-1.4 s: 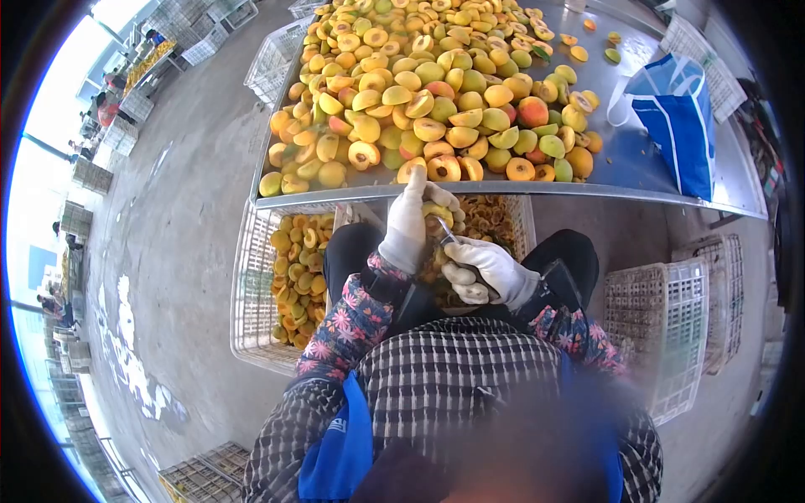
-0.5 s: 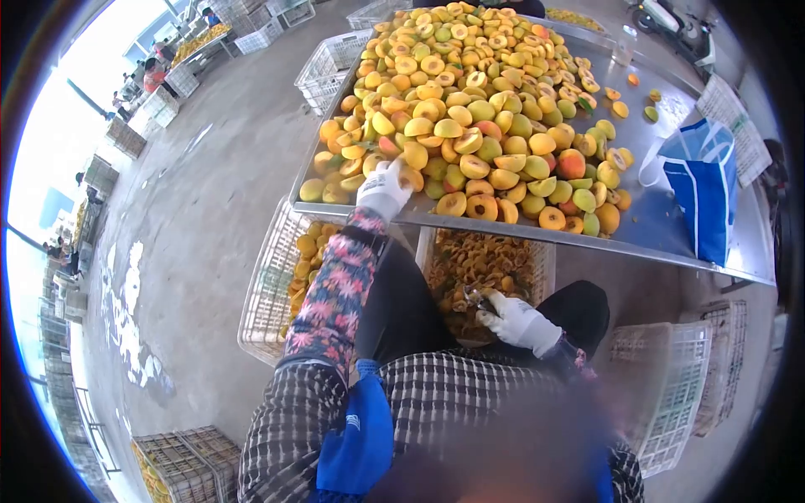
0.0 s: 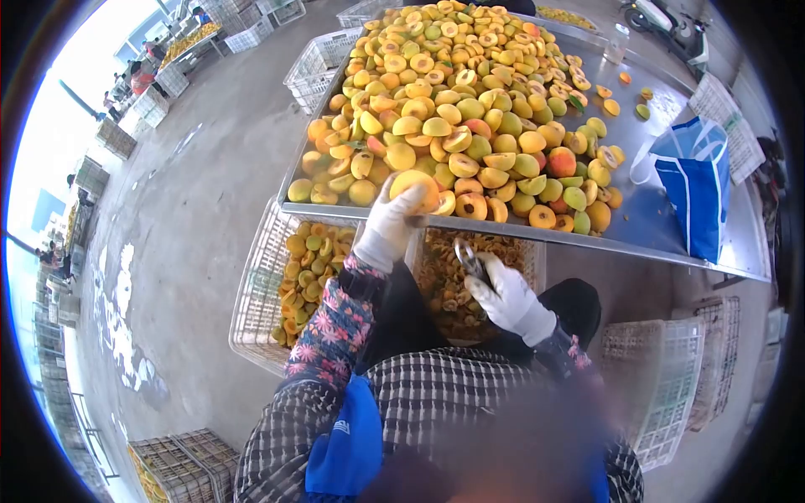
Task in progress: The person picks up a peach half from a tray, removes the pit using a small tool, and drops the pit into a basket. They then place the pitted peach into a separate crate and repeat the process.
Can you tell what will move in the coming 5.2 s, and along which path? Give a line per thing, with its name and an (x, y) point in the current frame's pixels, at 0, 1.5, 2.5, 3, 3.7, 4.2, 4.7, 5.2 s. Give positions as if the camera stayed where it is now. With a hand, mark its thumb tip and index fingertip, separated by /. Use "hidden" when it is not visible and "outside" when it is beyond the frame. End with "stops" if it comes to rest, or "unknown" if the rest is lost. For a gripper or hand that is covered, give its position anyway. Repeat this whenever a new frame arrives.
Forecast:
metal pitting tool: (469, 262) (471, 255) (469, 283) (471, 289) (503, 291) (491, 302) (486, 291) (486, 239)
orange peach half: (414, 192) (454, 231) (457, 255) (469, 264) (422, 247) hidden hidden hidden
pale orange peach half: (443, 202) (443, 202) (443, 202) (443, 202) (443, 202) (443, 202) (436, 196) (462, 228)
left hand: (414, 186)/(413, 173) (426, 212)/(454, 211) (444, 210)/(470, 234) (471, 226)/(485, 254) (392, 213)/(429, 219) (403, 200)/(394, 197) (439, 191)/(419, 180) (444, 201)/(461, 194)
right hand: (472, 283)/(475, 262) (468, 273)/(473, 261) (478, 278)/(465, 298) (479, 290)/(467, 306) (504, 302)/(496, 294) (492, 318)/(496, 288) (485, 309)/(491, 285) (485, 261)/(491, 230)

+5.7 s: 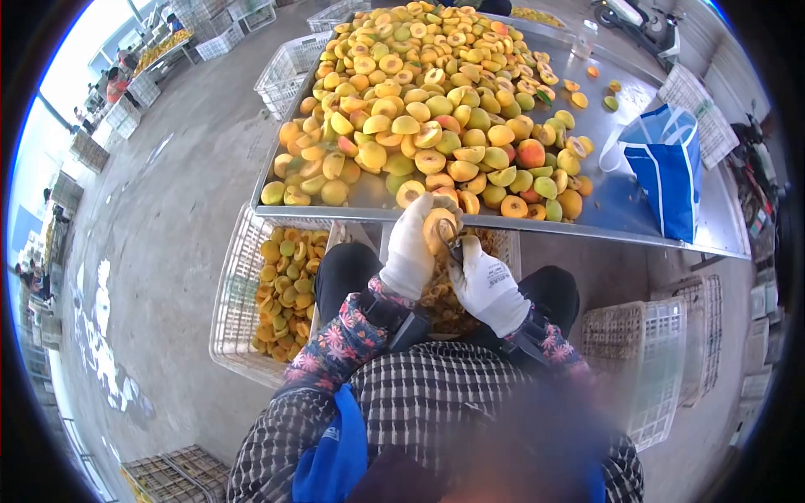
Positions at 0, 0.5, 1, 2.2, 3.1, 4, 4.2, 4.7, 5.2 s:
metal pitting tool: (453, 244) (449, 252) (450, 252) (446, 258) (442, 270) (465, 285) (464, 288) (465, 288) (479, 261)
pale orange peach half: (439, 230) (440, 235) (435, 235) (436, 238) (438, 253) hidden hidden hidden hidden
reddish orange peach half: (444, 196) (444, 196) (444, 196) (444, 196) (444, 196) (444, 196) (444, 196) (448, 199) (422, 177)
left hand: (426, 202)/(446, 200) (423, 198)/(445, 210) (412, 199)/(431, 204) (405, 210)/(433, 209) (433, 214)/(449, 237) (374, 238)/(366, 233) (337, 207)/(323, 200) (448, 202)/(457, 183) (424, 175)/(431, 159)
right hand: (455, 266)/(463, 245) (445, 271)/(458, 255) (452, 272)/(460, 245) (442, 280)/(454, 253) (440, 283)/(435, 289) (467, 299)/(468, 303) (465, 304)/(468, 308) (465, 304)/(467, 307) (478, 277)/(476, 281)

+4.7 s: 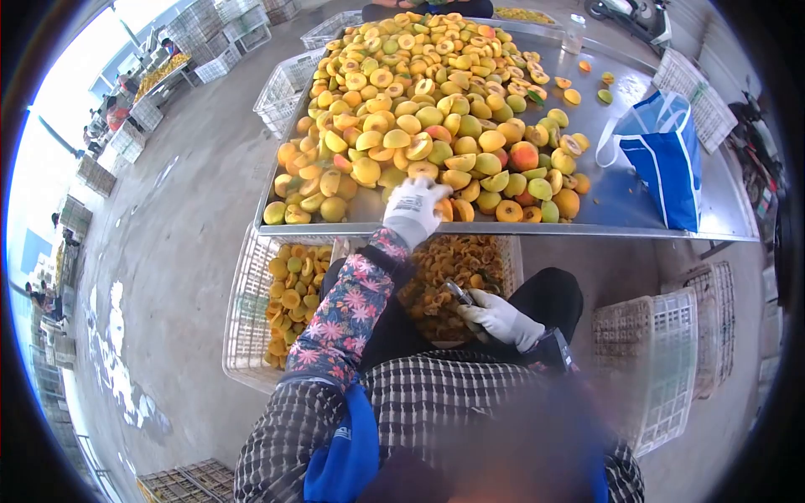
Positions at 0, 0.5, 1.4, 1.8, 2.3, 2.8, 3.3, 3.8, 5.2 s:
metal pitting tool: (460, 296) (471, 268) (445, 250) (445, 253) (440, 254) (431, 259) (432, 264) (439, 267) (465, 265)
reddish orange peach half: (440, 209) (410, 190) (432, 225) (429, 233) (426, 240) (420, 246) (427, 250) (442, 250) (428, 248)
left hand: (441, 211)/(448, 192) (411, 187)/(418, 172) (408, 207)/(430, 201) (403, 207)/(429, 204) (393, 218)/(416, 199) (383, 208)/(430, 229) (409, 207)/(436, 240) (425, 210)/(443, 240) (407, 205)/(429, 222)
right hand: (461, 310)/(465, 314) (470, 284)/(470, 287) (445, 267)/(453, 239) (444, 270)/(449, 251) (439, 270)/(443, 263) (428, 271)/(429, 280) (432, 276)/(434, 286) (437, 277)/(438, 289) (472, 275)/(464, 292)

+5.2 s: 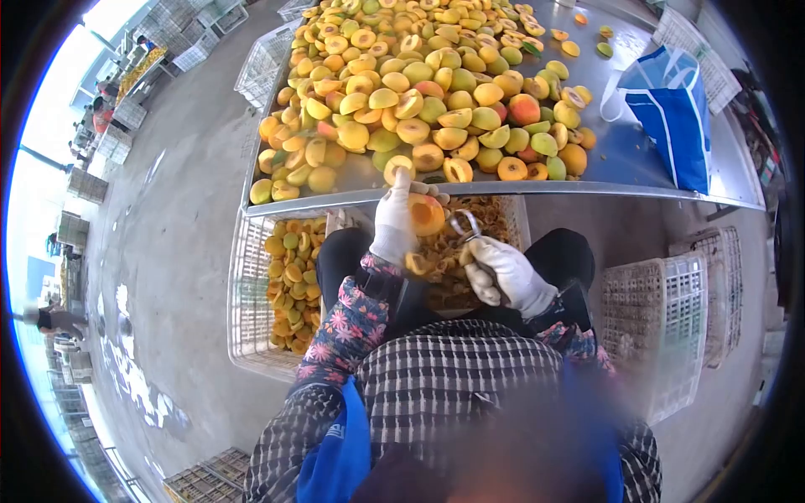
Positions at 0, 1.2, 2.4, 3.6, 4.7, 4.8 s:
metal pitting tool: (468, 231) (490, 235) (443, 228) (446, 243) (444, 252) (444, 251)
yellow peach half: (413, 131) (416, 127) (426, 201) (437, 221) (440, 234) (443, 231)
left hand: (399, 168)/(425, 186) (428, 165)/(429, 142) (390, 174)/(428, 175) (424, 176)/(444, 207) (429, 190)/(450, 219) (433, 193)/(450, 217)
right hand: (476, 243)/(468, 261) (489, 247)/(487, 258) (447, 244)/(453, 225) (444, 256)/(438, 265) (451, 264)/(447, 283) (449, 265)/(445, 283)

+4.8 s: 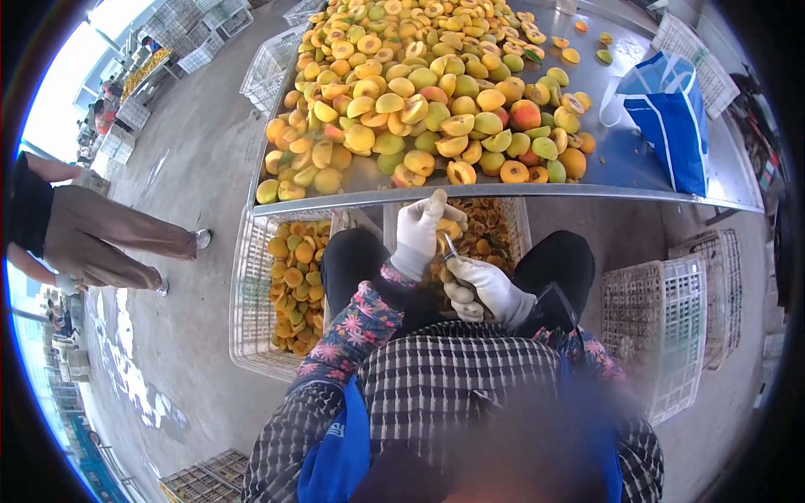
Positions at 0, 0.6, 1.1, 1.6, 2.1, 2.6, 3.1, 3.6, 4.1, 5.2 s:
metal pitting tool: (449, 249) (487, 263) (465, 257) (432, 206) (472, 209) (445, 211) (445, 226) (437, 233) (452, 240) (468, 264)
deep orange peach half: hidden hidden (357, 109) (396, 179) (406, 183) (423, 191) (425, 205) (428, 213) (441, 215) hidden
left hand: (439, 193)/(454, 216) (319, 192)/(304, 195) (378, 145)/(360, 104) (356, 157)/(396, 152) (371, 162)/(406, 157) (381, 167)/(421, 165) (388, 171)/(426, 179) (412, 169)/(438, 191) (428, 172)/(450, 195) (313, 178)/(295, 168)
right hand: (453, 262)/(449, 280) (486, 277)/(495, 265) (465, 271)/(475, 260) (438, 229)/(445, 210) (471, 219)/(477, 200) (448, 228)/(459, 211) (447, 245)/(453, 221) (438, 247)/(435, 238) (448, 255)/(456, 236) (468, 279)/(476, 276)

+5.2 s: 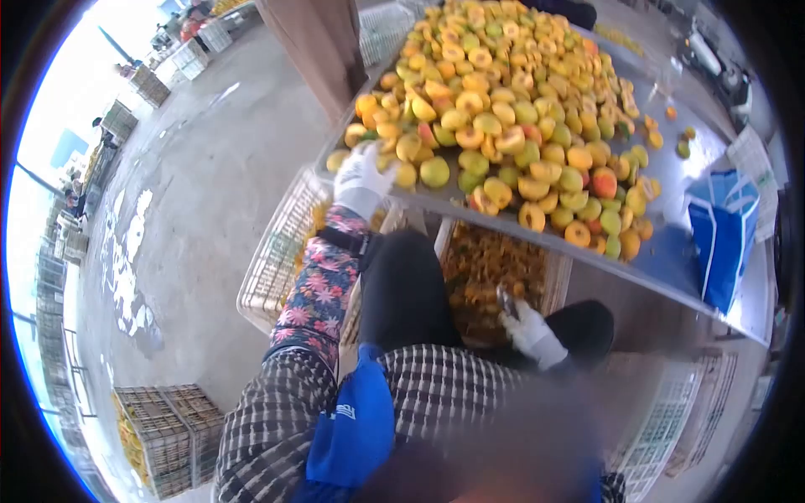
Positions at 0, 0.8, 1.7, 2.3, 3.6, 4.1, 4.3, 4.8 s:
metal pitting tool: (507, 302) (518, 274) (528, 244) hidden hidden (536, 260) (531, 256) (521, 254)
pale yellow peach half: hidden (456, 168) (536, 225) hidden hidden (514, 234) stops
left hand: (398, 168)/(382, 150) (448, 159)/(455, 146) (513, 198)/(531, 189) (500, 205)/(520, 223) (512, 252)/(522, 240) (493, 201)/(518, 205) (496, 201)/(518, 205) (493, 208)/(519, 212)
right hand: (503, 316)/(509, 315) (515, 292)/(517, 286) (519, 259)/(534, 243) (507, 285)/(524, 262) (510, 280)/(517, 265) (529, 285)/(538, 272) (526, 278)/(536, 265) (514, 274)/(529, 260)

